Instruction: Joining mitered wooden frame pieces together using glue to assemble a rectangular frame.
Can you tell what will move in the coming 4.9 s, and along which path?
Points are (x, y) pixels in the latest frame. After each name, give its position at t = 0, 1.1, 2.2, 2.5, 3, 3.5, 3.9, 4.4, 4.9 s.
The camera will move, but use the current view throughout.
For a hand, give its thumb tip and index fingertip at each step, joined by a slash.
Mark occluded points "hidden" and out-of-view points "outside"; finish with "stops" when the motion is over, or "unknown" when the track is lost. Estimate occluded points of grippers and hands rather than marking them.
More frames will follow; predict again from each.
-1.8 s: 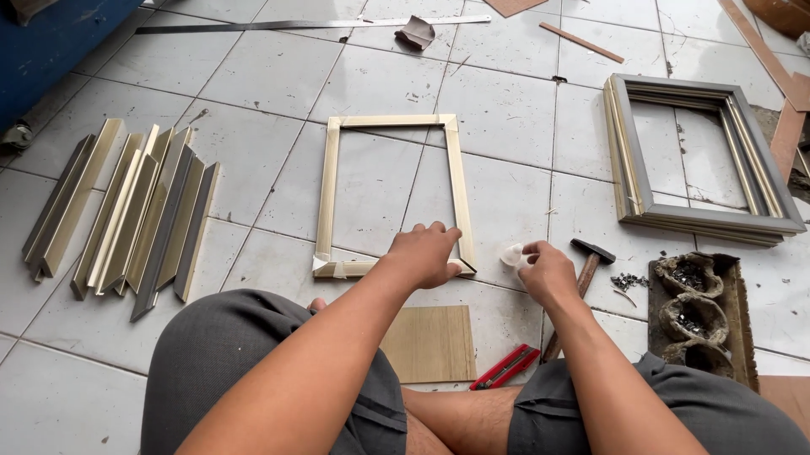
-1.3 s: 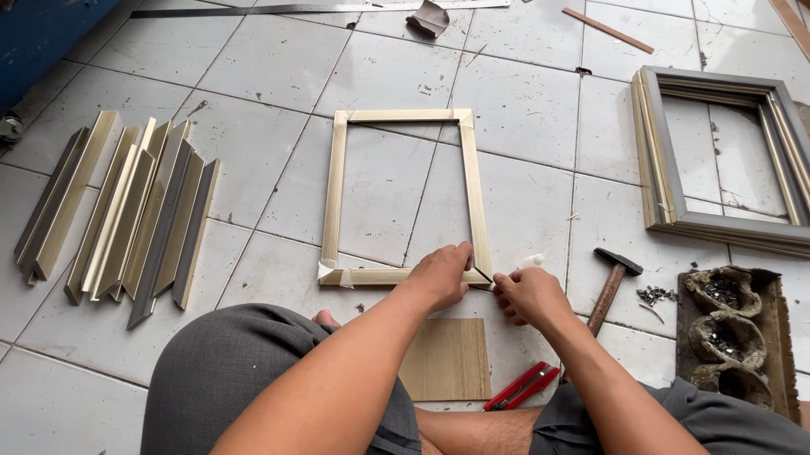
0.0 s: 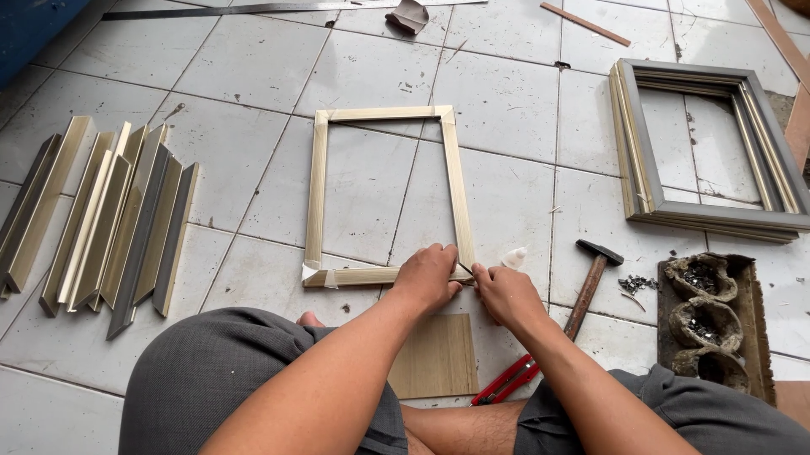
left hand: (455, 282)/(447, 273) (444, 285)/(447, 257) (441, 283)/(446, 254) (445, 287)/(457, 244) (431, 272)/(464, 249) stops
right hand: (479, 267)/(481, 299) (477, 279)/(480, 280) (476, 274)/(480, 270) (479, 277)/(482, 270) (468, 282)/(477, 275) (470, 274)/(475, 268) (473, 274)/(475, 263) (469, 281)/(471, 271) (482, 277)/(475, 267)

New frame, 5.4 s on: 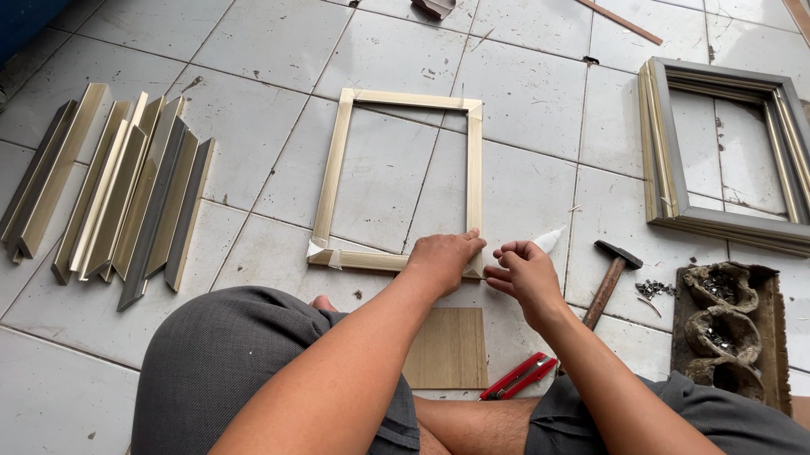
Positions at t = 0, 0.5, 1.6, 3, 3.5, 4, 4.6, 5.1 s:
left hand: (453, 264)/(479, 243) (451, 264)/(480, 242) (453, 265)/(478, 244) (450, 265)/(478, 244) (455, 266)/(483, 267) (460, 267)/(479, 271) (457, 268)/(481, 260) (457, 269)/(480, 262)
right hand: (504, 261)/(501, 250) (513, 248)/(514, 240) (526, 235)/(516, 236) (525, 234)/(513, 234) (523, 233)/(511, 234) (492, 276)/(496, 261) (481, 269)/(495, 260) (481, 275)/(495, 263)

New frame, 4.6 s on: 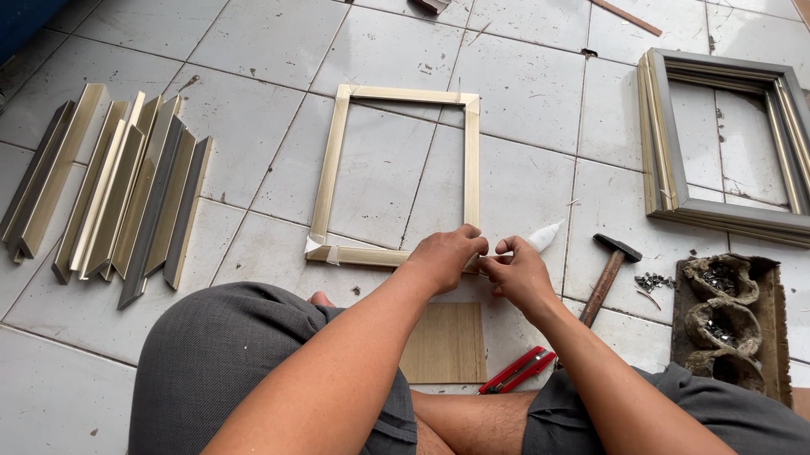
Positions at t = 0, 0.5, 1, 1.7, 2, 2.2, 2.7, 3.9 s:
left hand: (455, 264)/(480, 255) (455, 265)/(479, 257) (454, 264)/(477, 255) (451, 269)/(477, 248) (452, 267)/(476, 246) (450, 267)/(463, 232) stops

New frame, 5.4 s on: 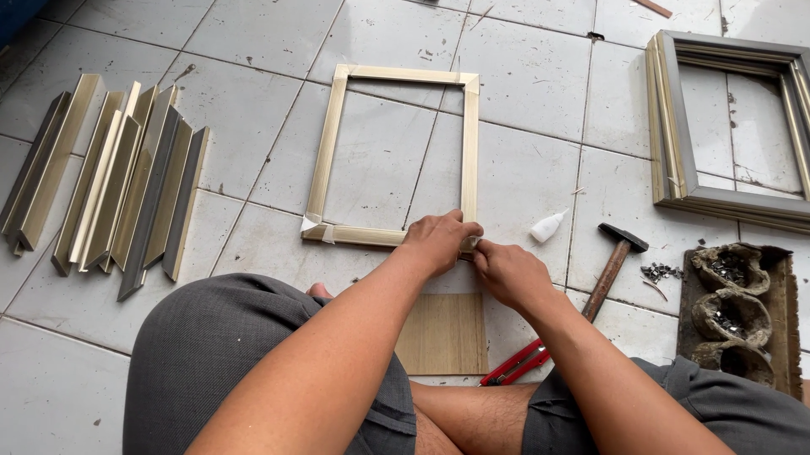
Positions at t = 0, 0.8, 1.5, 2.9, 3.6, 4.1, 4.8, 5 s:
small white glue bottle: (547, 226) (547, 226) (548, 225) (506, 253) (485, 265) stops
right hand: (479, 250)/(482, 264) (494, 258)/(480, 255) (557, 219)/(564, 211) (491, 269)/(504, 246) (481, 278)/(496, 268) stops

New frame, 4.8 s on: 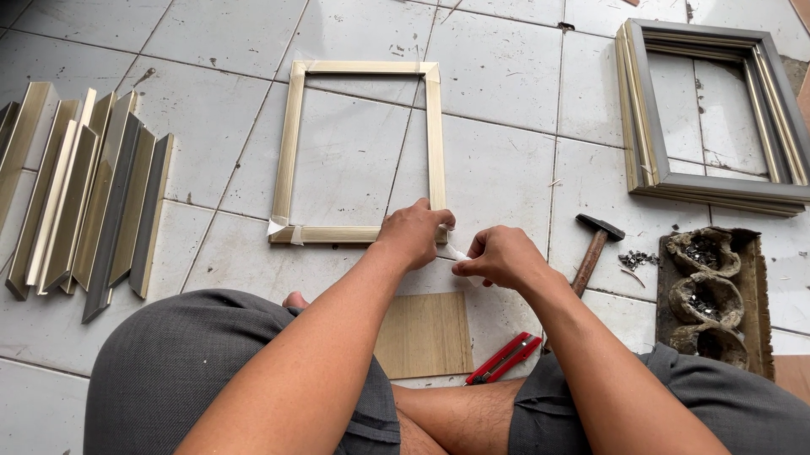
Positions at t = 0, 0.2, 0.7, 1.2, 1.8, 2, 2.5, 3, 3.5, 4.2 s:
small white glue bottle: (462, 259) (461, 258) (507, 217) (511, 224) stops
left hand: (421, 237)/(448, 225) (422, 237)/(448, 225) (424, 239)/(449, 226) (426, 242)/(451, 228) (425, 242)/(454, 233) (422, 238)/(449, 225) (426, 239)/(445, 226) (432, 242)/(447, 228) (441, 245)/(447, 227) (447, 247)/(447, 227)
right hand: (457, 272)/(475, 268) (457, 271)/(474, 268) (502, 226)/(514, 213) (528, 223)/(540, 203) (466, 248)/(461, 238) (456, 253)/(453, 234) (464, 241)/(463, 267) stops

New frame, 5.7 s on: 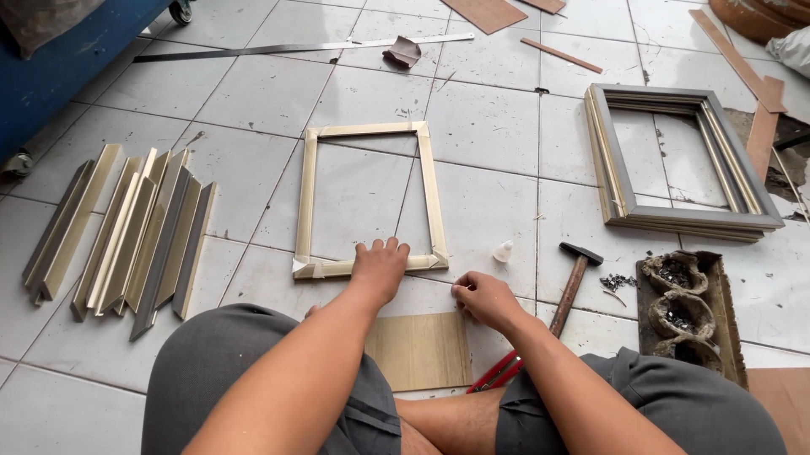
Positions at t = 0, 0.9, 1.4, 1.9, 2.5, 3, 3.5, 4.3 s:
light gold rectangular frame: (370, 198) (409, 212) (423, 214) (415, 210) (432, 171) (600, 102) (617, 103) (630, 167)
left hand: (382, 274)/(399, 251) (395, 273)/(401, 269) (406, 384)/(390, 370) (441, 324)/(438, 326) (424, 228)/(411, 222) (459, 213)/(463, 200) (454, 207)/(458, 183) (465, 256)/(467, 220)
right hand: (457, 294)/(457, 294) (484, 245)/(460, 263) (492, 244)/(459, 262) (487, 241)/(458, 260) (482, 233)/(476, 236) (497, 259)/(503, 252) (489, 252)/(503, 244) (466, 255)/(476, 253)

